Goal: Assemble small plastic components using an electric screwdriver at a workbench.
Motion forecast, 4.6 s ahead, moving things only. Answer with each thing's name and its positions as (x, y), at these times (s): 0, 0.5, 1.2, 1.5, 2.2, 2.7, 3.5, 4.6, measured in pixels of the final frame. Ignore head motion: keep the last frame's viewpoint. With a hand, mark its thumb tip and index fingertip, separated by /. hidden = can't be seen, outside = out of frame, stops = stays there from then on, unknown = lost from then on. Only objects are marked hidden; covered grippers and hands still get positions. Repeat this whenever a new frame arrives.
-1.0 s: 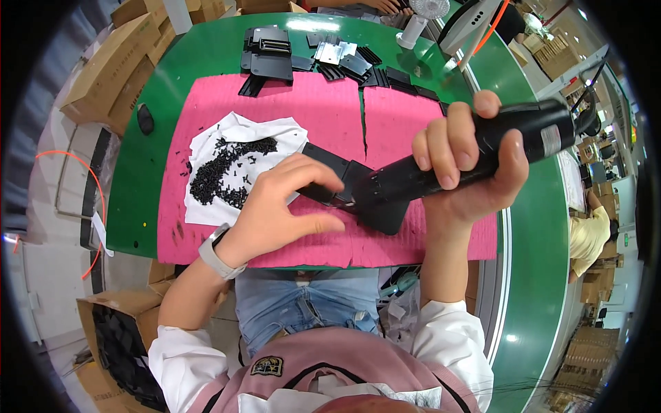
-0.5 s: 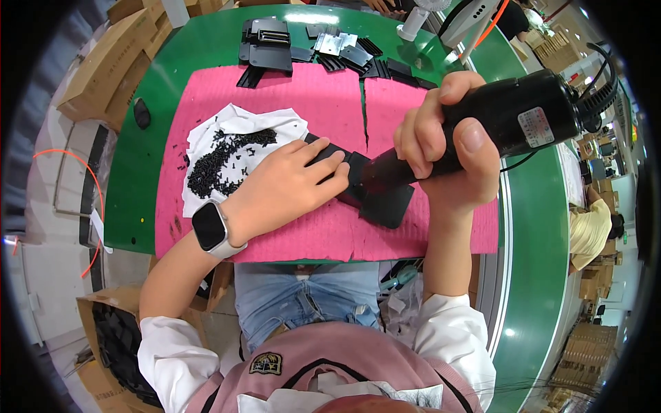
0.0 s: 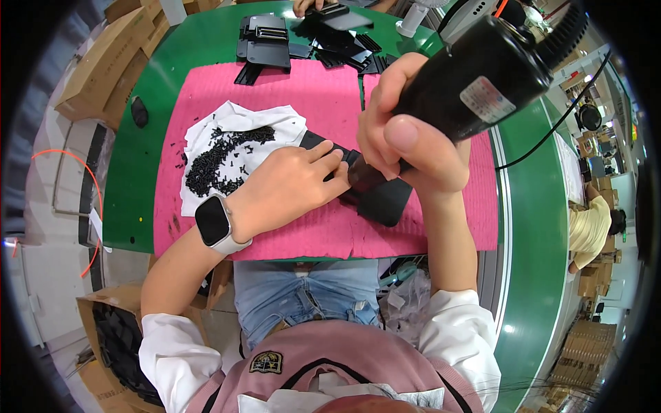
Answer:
black electric screwdriver: (454, 98) (450, 123) (474, 141) (474, 150) stops
black hinged stand assembly: (359, 184) (357, 186) (371, 185) (357, 163) hidden hidden hidden hidden
black hinged stand assembly: (337, 23) (337, 23) (337, 23) (337, 23) (337, 23) (337, 23) (312, 23) (335, 128)
small black plastic plate: hidden hidden (434, 128) (434, 128) (434, 128) (434, 128) (434, 128) (368, 128)
left hand: (324, 187)/(333, 175) (327, 184)/(337, 169) (351, 217)/(365, 159) (364, 202)/(347, 134) (102, 340)/(104, 339) (135, 315)/(130, 317) (167, 156)/(158, 131) (332, 138)/(336, 116)
right hand: (384, 117)/(384, 96) (389, 146)/(389, 109) (459, 150)/(471, 126) (363, 227)/(369, 152) (324, 223)/(318, 202) (315, 143)/(312, 135) (329, 25)/(341, 11) (378, 124)/(363, 105)

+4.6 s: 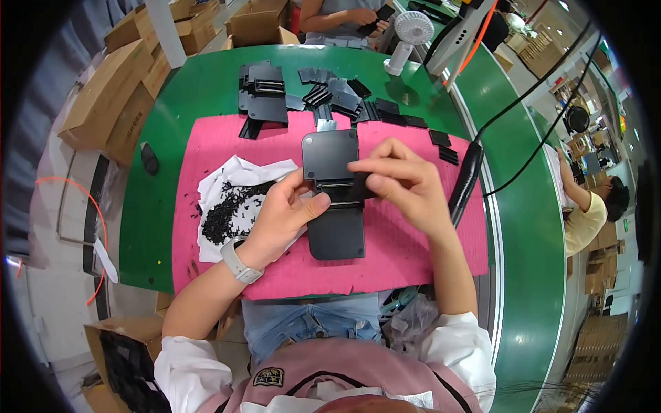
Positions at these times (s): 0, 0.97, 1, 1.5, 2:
black electric screwdriver: (465, 186) (460, 203) (460, 201) (464, 191) (472, 165)
black hinged stand assembly: (334, 194) (335, 208) (334, 209) stops
small black plastic plate: (362, 186) (345, 207) (342, 205) (336, 206) (336, 206)
left hand: (331, 196)/(334, 172) (334, 205)/(320, 186) (331, 203)/(317, 184) (242, 207)/(236, 206) (256, 193)/(254, 194)
right hand: (370, 181)/(356, 166) (460, 147)/(465, 139) (472, 145)/(479, 140) (445, 169)/(471, 175) (488, 136)/(459, 115)

